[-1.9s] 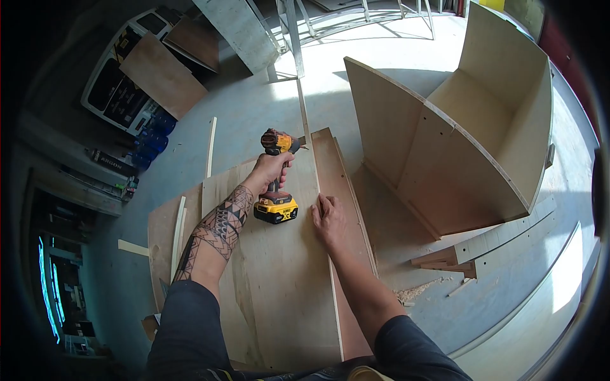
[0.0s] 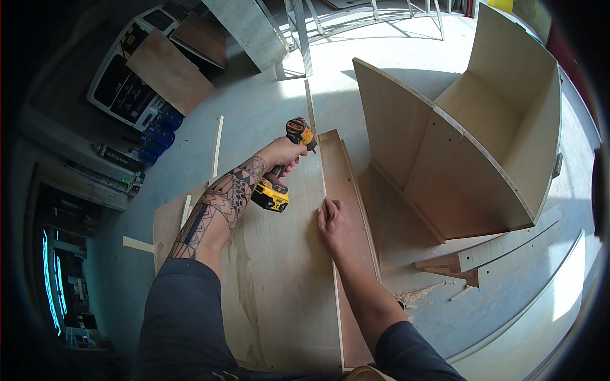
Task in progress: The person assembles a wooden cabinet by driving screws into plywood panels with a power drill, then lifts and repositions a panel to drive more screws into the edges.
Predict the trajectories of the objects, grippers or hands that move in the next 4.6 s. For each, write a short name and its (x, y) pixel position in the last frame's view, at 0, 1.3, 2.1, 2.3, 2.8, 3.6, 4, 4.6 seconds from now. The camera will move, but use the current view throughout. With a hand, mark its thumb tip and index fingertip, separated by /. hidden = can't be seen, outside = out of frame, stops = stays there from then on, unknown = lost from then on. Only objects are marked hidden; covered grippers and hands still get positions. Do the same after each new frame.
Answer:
yellow and black cordless drill: (284, 164) (235, 330) (231, 329) (230, 328) (230, 328) (230, 328) (230, 328) (260, 317)
small dark screw: hidden hidden hidden hidden hidden (208, 349) (246, 329) (328, 274)
left hand: (306, 153)/(297, 160) (232, 330)/(232, 324) (227, 341)/(223, 323) (157, 315)/(155, 312) (165, 324)/(166, 321) (199, 348)/(200, 346) (239, 350)/(224, 338) (274, 314)/(271, 312)

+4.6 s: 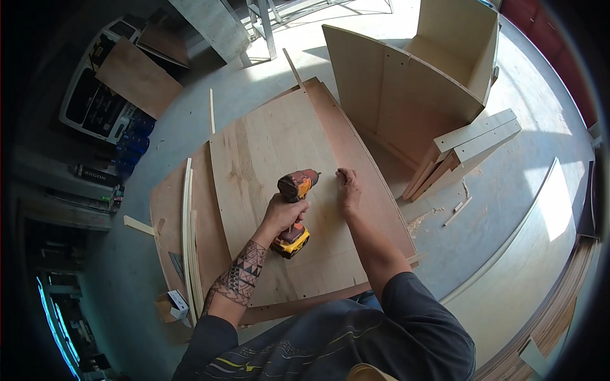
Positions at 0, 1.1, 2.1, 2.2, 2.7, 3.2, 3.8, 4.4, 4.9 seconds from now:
yellow and black cordless drill: (294, 210) (306, 187) (311, 187) (311, 188) (316, 189) (321, 195) (324, 201) (238, 306) (201, 316)
plywood panel with screwed-on battens: (281, 190) (281, 190) (281, 190) (281, 190) (281, 190) (281, 190) (281, 190) (287, 204) (270, 204)
left hand: (306, 203)/(301, 206) (323, 183)/(314, 189) (326, 183)/(318, 188) (326, 183)/(319, 189) (330, 182)/(324, 191) (336, 184)/(329, 194) (336, 188)/(333, 195) (241, 293)/(243, 294) (203, 311)/(203, 308)
right hand: (339, 174)/(339, 171) (336, 175)/(339, 170) (332, 179)/(348, 166) (332, 180)/(349, 166) (330, 180)/(347, 166) (330, 181)/(346, 166) (356, 223)/(367, 209) (380, 278)/(382, 267) (395, 247)/(415, 244)

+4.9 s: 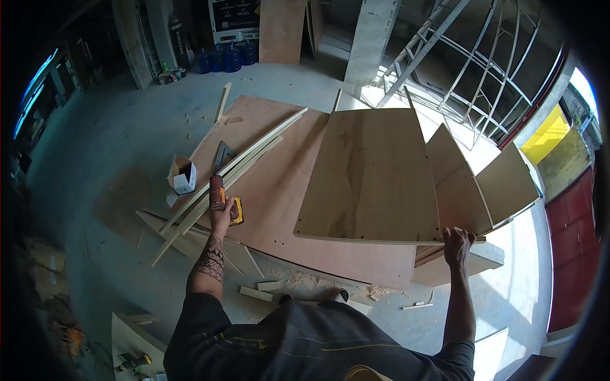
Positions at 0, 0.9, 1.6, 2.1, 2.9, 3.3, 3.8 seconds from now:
plywood panel with screwed-on battens: (372, 176) (346, 127) (389, 184) (354, 202) (339, 201) (334, 198) (328, 199)
plain reddish plywood sheet: (191, 245) (191, 245) (191, 245) (191, 245) (182, 262) (179, 248) (171, 293)
left hand: (232, 198)/(229, 198) (367, 128)/(358, 129) (358, 173)/(368, 176) (255, 295)/(257, 298) (201, 253)/(192, 254) (175, 242)/(173, 245) (141, 296)/(140, 295)
right hand: (443, 231)/(449, 239) (355, 233)/(353, 218) (396, 253)/(398, 237) (374, 273)/(367, 254) (362, 277)/(366, 264) (348, 272)/(349, 263) (318, 269)/(317, 265)

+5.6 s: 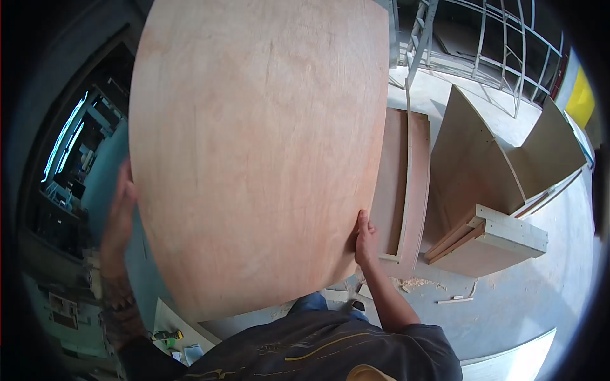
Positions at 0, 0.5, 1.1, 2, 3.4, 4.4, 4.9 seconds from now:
plain reddish plywood sheet: (259, 152) (341, 165) (353, 177) (359, 178) stops
left hand: (125, 165)/(132, 142) (283, 183)/(281, 188) (289, 194)/(281, 187) (289, 229)/(287, 217) (299, 216)/(286, 212) (294, 216)/(287, 217) (295, 215)/(286, 211)
right hand: (361, 212)/(358, 230) (400, 195)/(403, 214) (406, 225)/(417, 224) (402, 254)/(406, 255) (407, 260)/(410, 255) (405, 257)/(408, 254) (411, 259)/(411, 251)

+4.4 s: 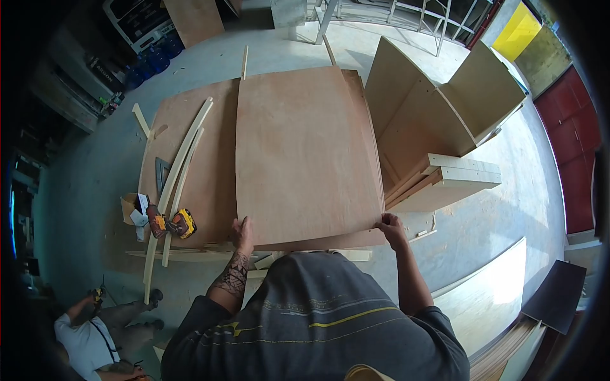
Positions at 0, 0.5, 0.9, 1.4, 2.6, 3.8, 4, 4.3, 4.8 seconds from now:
left hand: (246, 217)/(238, 218) (248, 217)/(236, 214) (250, 222)/(240, 217) (250, 222)/(242, 217) (248, 247)/(244, 234) (250, 247)/(246, 236) (249, 247)/(246, 236) (248, 247)/(245, 235) (246, 246)/(241, 232)

